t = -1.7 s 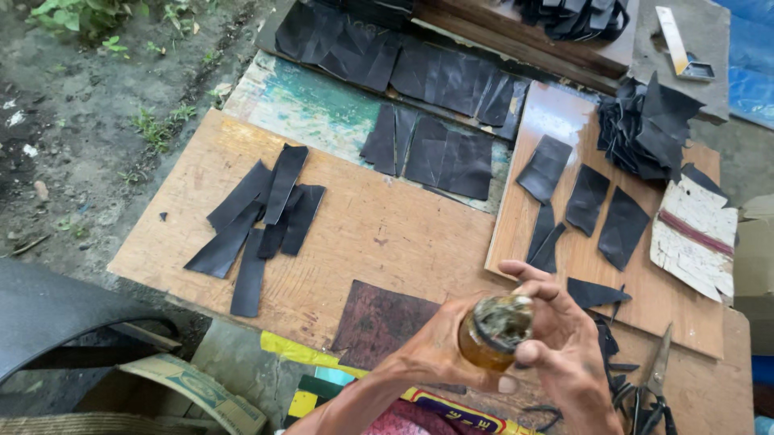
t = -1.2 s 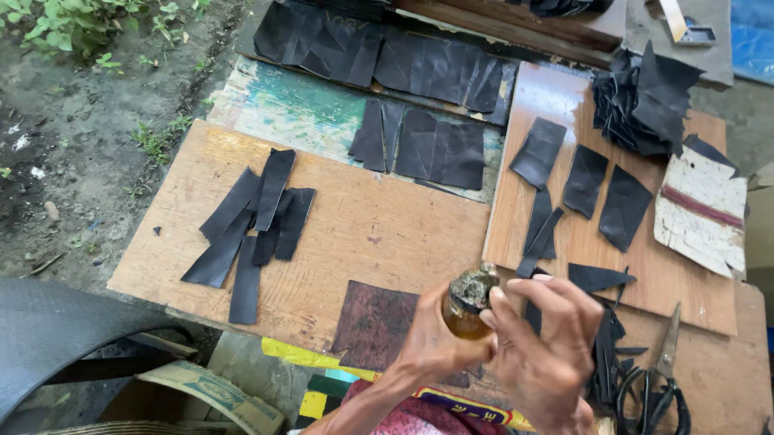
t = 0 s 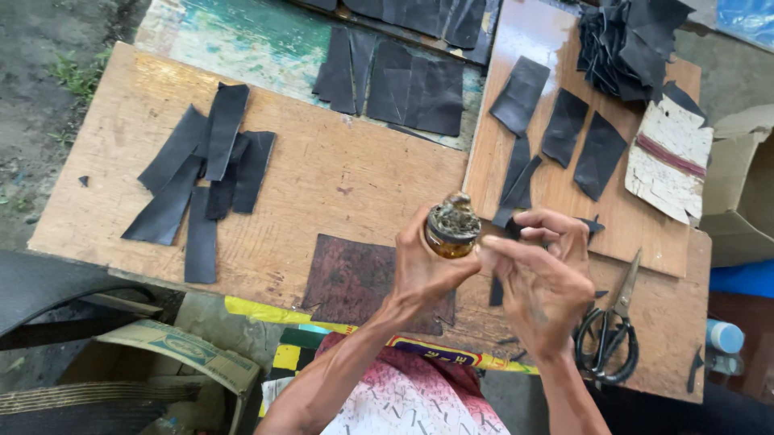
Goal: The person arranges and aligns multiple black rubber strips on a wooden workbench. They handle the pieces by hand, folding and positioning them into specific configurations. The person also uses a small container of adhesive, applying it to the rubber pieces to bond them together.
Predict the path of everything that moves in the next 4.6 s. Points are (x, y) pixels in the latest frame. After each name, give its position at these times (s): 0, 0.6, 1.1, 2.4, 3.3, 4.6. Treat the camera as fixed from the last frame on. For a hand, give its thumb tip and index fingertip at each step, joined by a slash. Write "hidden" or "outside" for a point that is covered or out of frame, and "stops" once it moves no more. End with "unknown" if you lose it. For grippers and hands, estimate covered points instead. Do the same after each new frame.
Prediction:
small amber glue jar: (451, 228) (447, 236) (448, 233) (447, 244) (406, 239) (412, 277)
left hand: (483, 253)/(462, 212) (475, 264)/(458, 213) (484, 245)/(452, 206) (477, 256)/(462, 202) (443, 257)/(418, 214) (445, 307)/(434, 249)
right hand: (475, 257)/(489, 227) (467, 245)/(482, 219) (463, 250)/(477, 232) (468, 267)/(466, 240) (431, 255)/(433, 228) (451, 289)/(452, 258)

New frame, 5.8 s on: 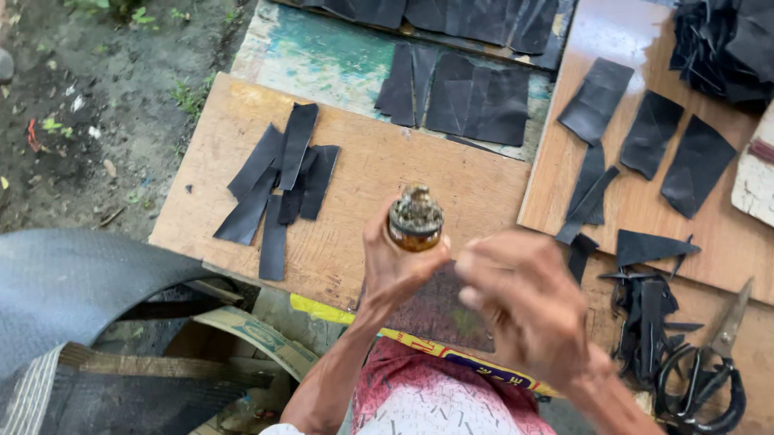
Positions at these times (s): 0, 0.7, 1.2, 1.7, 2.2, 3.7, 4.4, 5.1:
small amber glue jar: (415, 221) (471, 225) (473, 231) (494, 242) (490, 220) (474, 220) (480, 219) (491, 216)
left hand: (452, 243)/(430, 207) (499, 245)/(471, 203) (503, 256)/(487, 210) (519, 251)/(493, 213) (517, 232)/(486, 194) (503, 238)/(478, 191) (505, 249)/(491, 198) (512, 234)/(487, 185)
right hand: (459, 285)/(462, 246) (459, 283)/(461, 263) (495, 236)/(501, 220) (523, 202)/(505, 214) (484, 240)/(495, 184) (501, 223)/(506, 206) (516, 219)/(516, 202) (542, 306)/(536, 329)

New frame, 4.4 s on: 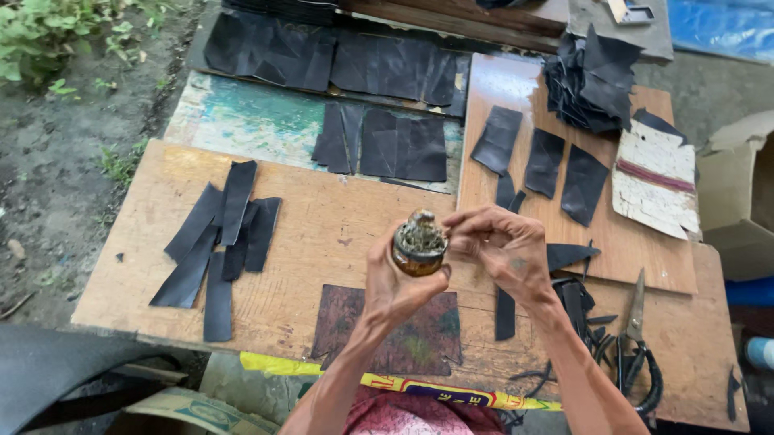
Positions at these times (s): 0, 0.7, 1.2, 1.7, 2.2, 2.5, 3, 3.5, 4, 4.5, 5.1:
small amber glue jar: (418, 245) (431, 244) (438, 236) (442, 225) stops
bunch of black rubber offcuts: (573, 308) (573, 308) (573, 308) (583, 300) (607, 296) (608, 294) (600, 262) (572, 246) (514, 268) (537, 276) (579, 288)
pair of tapered black rubber strips: (508, 193) (508, 193) (508, 193) (508, 193) (508, 204) (506, 197) (525, 196) (490, 250) (481, 263) (480, 276) (485, 269)
left hand: (445, 271)/(428, 228) (451, 260)/(425, 218) (449, 260)/(420, 202) (480, 277)/(469, 296) (493, 230)/(488, 215) (509, 211)/(488, 198) (518, 212)/(509, 193) (500, 247)/(491, 242) (470, 255)/(479, 256) (472, 269)/(480, 269) (489, 255)/(506, 252)
right hand: (450, 244)/(449, 229) (481, 318)/(479, 340) (440, 342)/(444, 362) (584, 309)/(603, 289) (617, 304)/(618, 293) (612, 291)/(618, 283) (591, 268)/(597, 247) (558, 253)/(570, 238) (509, 282)/(531, 271) (524, 288)/(541, 263) (565, 287)/(594, 256)

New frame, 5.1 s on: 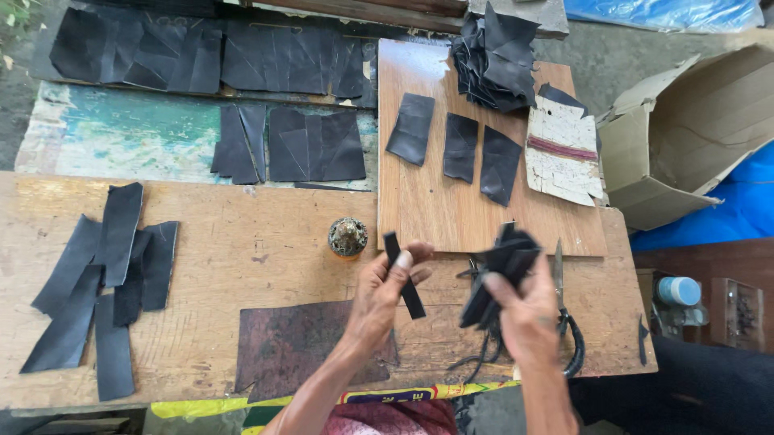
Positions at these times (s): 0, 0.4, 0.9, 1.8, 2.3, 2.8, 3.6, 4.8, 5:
bunch of black rubber offcuts: (501, 275) (479, 263) (552, 248) (496, 229) (497, 229) (496, 231) (494, 231) (471, 235) (466, 234)
left hand: (409, 256)/(428, 249) (448, 247)/(471, 233) (564, 335)/(563, 305) (473, 245)/(470, 228) (474, 246)/(471, 231) (475, 247)/(472, 233) (477, 249)/(474, 233) (459, 243)/(460, 215) (453, 247)/(455, 213)
right hand: (488, 277)/(513, 238) (453, 276)/(472, 242) (560, 243)/(553, 210) (494, 224)/(495, 204) (494, 224)/(499, 203) (493, 225)/(496, 202) (495, 223)/(497, 196) (464, 241)/(465, 210) (459, 244)/(462, 209)

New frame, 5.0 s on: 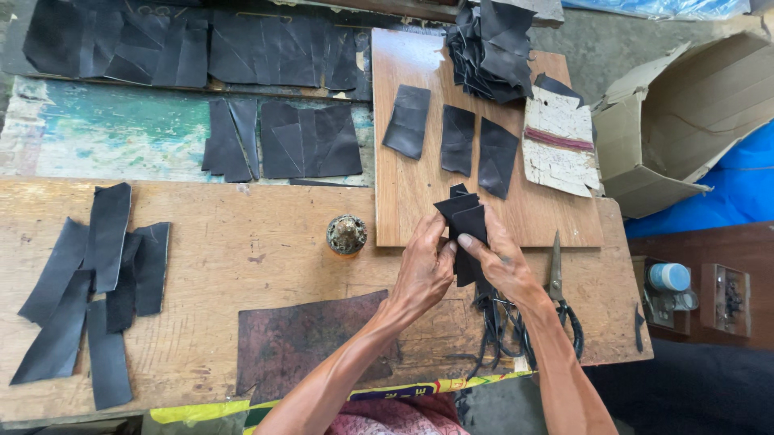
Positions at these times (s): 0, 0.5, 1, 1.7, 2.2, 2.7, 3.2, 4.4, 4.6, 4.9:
bunch of black rubber offcuts: (464, 230) (452, 197) (431, 211) (435, 217) stops
straight black rubber strip: (151, 268) (151, 268) (151, 268) (151, 268) (151, 268) (148, 253) (146, 240) (145, 269) (166, 290) (233, 295)
white-edged black rubber strip: (109, 236) (109, 236) (109, 236) (109, 236) (143, 213) hidden hidden (44, 266) stops
matte black rubber strip: (121, 300) (121, 300) (121, 300) hidden hidden (149, 223) hidden hidden (122, 278) (122, 278)
left hand: (452, 242)/(454, 208) (416, 277)/(418, 255) (378, 300)/(373, 309) (166, 280)/(151, 266) (133, 227)/(112, 214) (153, 238)/(125, 237) (128, 239)/(111, 231) (124, 289)/(119, 270) (133, 294)/(137, 273) (203, 305)/(223, 285)
right hand: (457, 239)/(459, 204) (458, 212)/(454, 178) (442, 226)/(440, 217) (390, 242)/(399, 250) (322, 350)/(334, 346) (336, 351)/(319, 340) (337, 372)/(316, 372) (358, 261)/(392, 201) (382, 285)/(383, 260) (363, 345)/(374, 294)

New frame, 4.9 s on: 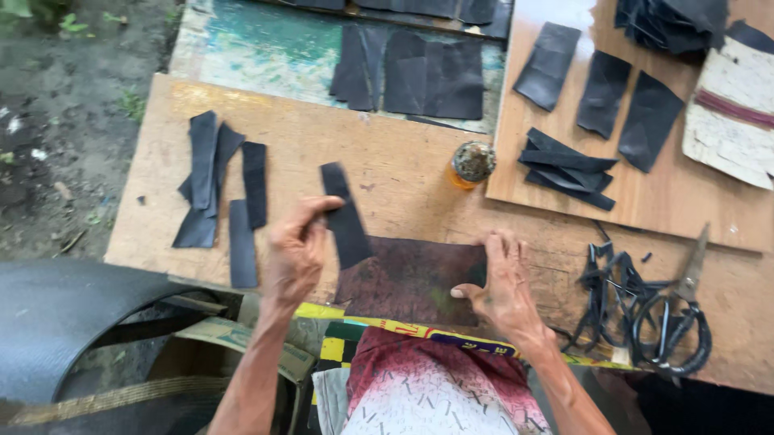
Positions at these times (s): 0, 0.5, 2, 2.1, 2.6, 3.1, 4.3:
reddish-brown template sheet: (411, 280) (406, 241) (376, 235) stops
straight black rubber strip: (345, 215) (385, 230) (443, 252) (443, 252) (443, 250) (446, 254) (436, 258)
wide rectangular black rubber piece: (547, 66) (547, 66) (547, 66) (547, 66) (547, 66) (547, 66) (559, 49)
left hand: (319, 219)/(337, 205) (379, 235)/(371, 215) (432, 249)/(418, 244) (432, 249)/(419, 245) (433, 246)/(420, 243) (426, 282)/(416, 267) (348, 196)/(352, 189)
right hand: (456, 287)/(477, 241) (439, 239)/(456, 200) (464, 250)/(474, 218) (465, 251)/(475, 218) (463, 244)/(467, 212) (447, 262)/(467, 213) (543, 72)/(596, 30)

